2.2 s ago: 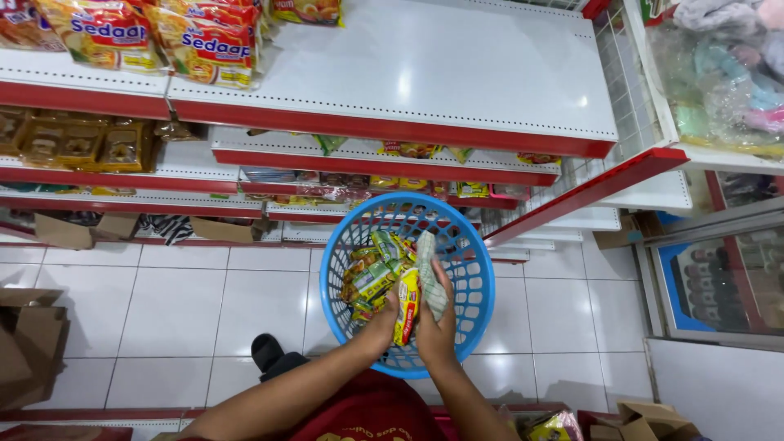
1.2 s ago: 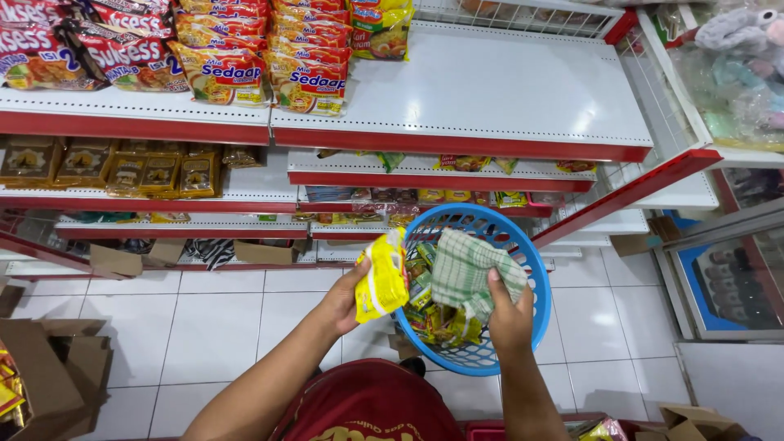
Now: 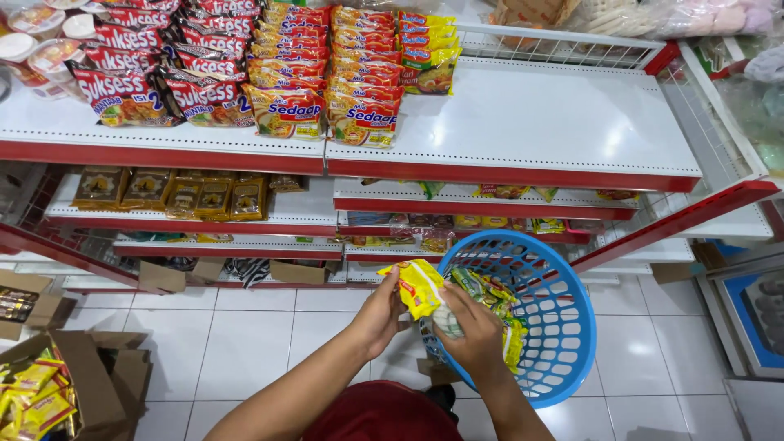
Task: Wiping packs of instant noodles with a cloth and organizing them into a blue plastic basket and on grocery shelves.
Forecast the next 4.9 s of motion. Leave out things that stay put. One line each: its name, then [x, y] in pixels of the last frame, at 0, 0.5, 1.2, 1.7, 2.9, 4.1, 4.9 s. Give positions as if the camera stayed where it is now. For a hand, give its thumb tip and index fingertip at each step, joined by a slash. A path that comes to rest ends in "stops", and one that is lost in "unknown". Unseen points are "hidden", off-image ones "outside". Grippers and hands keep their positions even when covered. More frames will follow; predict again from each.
green checked cloth: [447, 318] [457, 276] [475, 131] [464, 117] [428, 272] [562, 349] [578, 368]
yellow Indomie noodle pack: [418, 287] [421, 231] [449, 97] [432, 92] [426, 85] stops
yellow Indomie noodle pack: hidden hidden hidden hidden hidden [523, 335] [508, 351]
left hand: [394, 271]/[415, 273] [398, 236]/[395, 215] [445, 135]/[434, 113] [450, 114]/[448, 96] [413, 250]/[410, 239] [528, 356]/[510, 325] [524, 347]/[507, 328]
right hand: [433, 320]/[444, 288] [462, 258]/[461, 226] [463, 108]/[468, 95] [448, 99]/[459, 88] [444, 283]/[450, 268] [568, 357]/[577, 350] [591, 371]/[582, 362]

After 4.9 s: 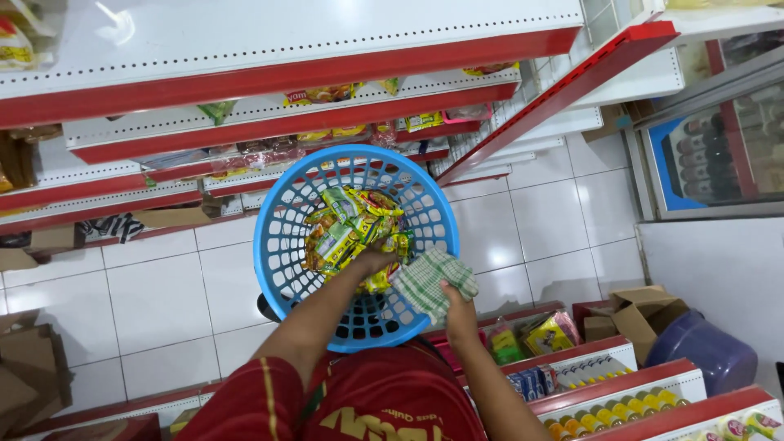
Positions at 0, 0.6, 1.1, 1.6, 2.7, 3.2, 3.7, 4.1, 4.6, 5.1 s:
green checked cloth: [434, 281] [317, 302] [368, 285] [285, 271] [175, 314] [162, 132] [103, 13] [103, 11] [220, 210] [369, 280]
yellow Indomie noodle pack: [385, 263] [314, 295] [236, 268] [284, 301] [145, 276] [104, 52] outside outside outside hidden
left hand: [399, 258]/[386, 237] [314, 253]/[352, 258] [206, 253]/[254, 245] [265, 284]/[277, 255] [123, 275]/[157, 257] outside/[13, 261] [49, 231]/[71, 224] [67, 101]/[68, 96] outside unknown
right hand: [444, 282]/[442, 270] [316, 325]/[298, 284] [390, 280]/[388, 264] [286, 288]/[281, 244] [179, 305]/[144, 266] [122, 79]/[150, 59] outside outside [211, 172]/[235, 170] [388, 270]/[390, 270]

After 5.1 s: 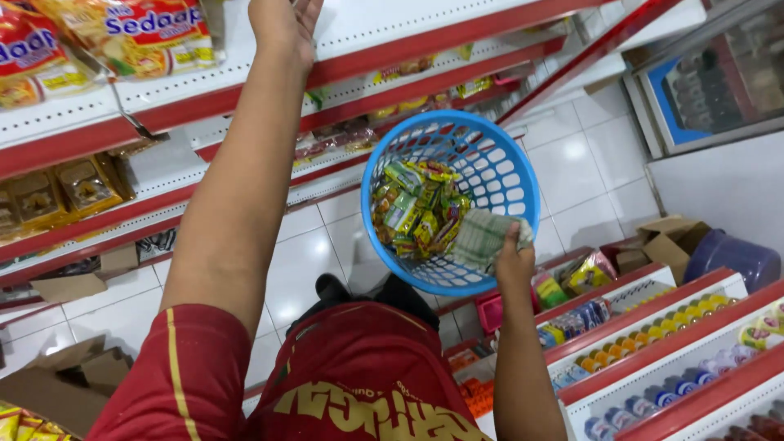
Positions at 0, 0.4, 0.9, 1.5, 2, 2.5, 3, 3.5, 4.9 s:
green checked cloth: [488, 239] [511, 227] [513, 242] [509, 229] [503, 203] [458, 290] [467, 231] [446, 305] [253, 242]
orange Mie Sedaap noodle pack: hidden hidden hidden [442, 221] [452, 250] [381, 240] [425, 268] [371, 251] [206, 205]
right hand: [509, 226]/[502, 229] [523, 226]/[526, 218] [520, 240]/[519, 228] [523, 219]/[511, 218] [509, 214]/[506, 188] [460, 293]/[442, 289] [478, 240]/[465, 214] [442, 326]/[439, 312] [213, 240]/[231, 207]

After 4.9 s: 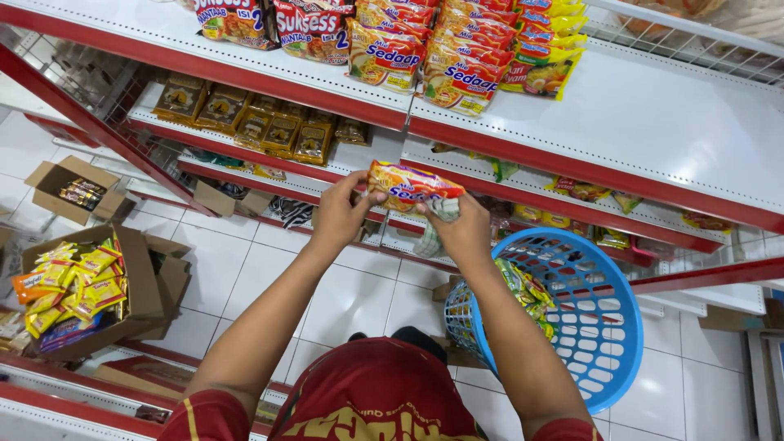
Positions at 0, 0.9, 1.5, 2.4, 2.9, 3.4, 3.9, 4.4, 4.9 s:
green checked cloth: [436, 228] [406, 90] [409, 76] [405, 78] [405, 158] [440, 256] [603, 363] [595, 368] [589, 359]
orange Mie Sedaap noodle pack: [414, 187] [388, 72] [391, 66] stops
left hand: [385, 197]/[370, 178] [371, 67]/[351, 59] [372, 67]/[356, 39] [382, 70]/[374, 40] [387, 171]/[393, 148] [426, 249]/[427, 232] [530, 352]/[531, 342] [545, 359]/[544, 347] [539, 365]/[527, 345]
right hand: [418, 208]/[439, 197] [402, 91]/[418, 85] [392, 68]/[427, 56] [402, 77]/[418, 45] [428, 133]/[430, 146] [446, 257]/[449, 257] [610, 364]/[611, 363] [602, 367]/[600, 366] [595, 361]/[595, 363]

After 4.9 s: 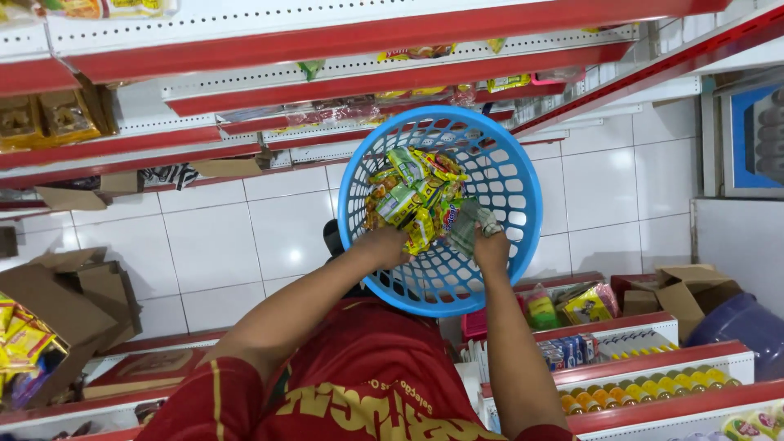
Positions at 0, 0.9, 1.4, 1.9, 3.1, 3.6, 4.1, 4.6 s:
green checked cloth: [473, 224] [461, 211] [489, 202] [501, 208] [366, 215] [305, 210] [238, 273] [377, 256]
yellow Indomie noodle pack: hidden [453, 159] [460, 166] [455, 175] [280, 269] [239, 285] [239, 316] [224, 272]
left hand: [412, 261]/[403, 242] [419, 242]/[415, 225] [462, 194]/[451, 175] [453, 189]/[444, 192] [289, 246]/[311, 231] [230, 244]/[272, 241] [227, 251]/[287, 241] [216, 242]/[254, 231]
right hand: [476, 225]/[482, 224] [470, 228]/[474, 202] [494, 204]/[498, 202] [505, 208]/[508, 206] [359, 220]/[366, 198] [305, 223]/[319, 197] [249, 303]/[215, 269] [405, 238]/[395, 231]

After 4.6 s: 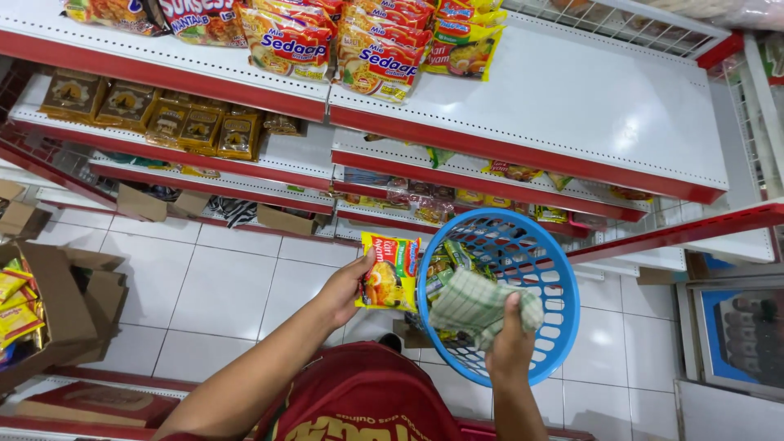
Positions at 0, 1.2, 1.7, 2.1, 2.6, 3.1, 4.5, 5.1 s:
green checked cloth: [480, 306] [415, 296] [399, 287] [433, 221] [486, 114] [479, 106] [422, 312] [525, 304]
yellow Indomie noodle pack: [390, 272] [393, 227] [369, 237] [405, 171] [453, 60] [452, 53] [451, 63] hidden
left hand: [372, 252]/[392, 255] [361, 225]/[373, 215] [341, 244]/[338, 228] [378, 180]/[365, 163] [451, 112]/[445, 87] [455, 95]/[451, 71] [407, 306]/[417, 295] [492, 290]/[485, 273]
right hand: [512, 298]/[498, 293] [406, 271]/[425, 251] [393, 262]/[397, 260] [421, 198]/[430, 192] [470, 83]/[479, 73] [463, 76]/[485, 68] [454, 330]/[443, 319] [528, 305]/[539, 295]

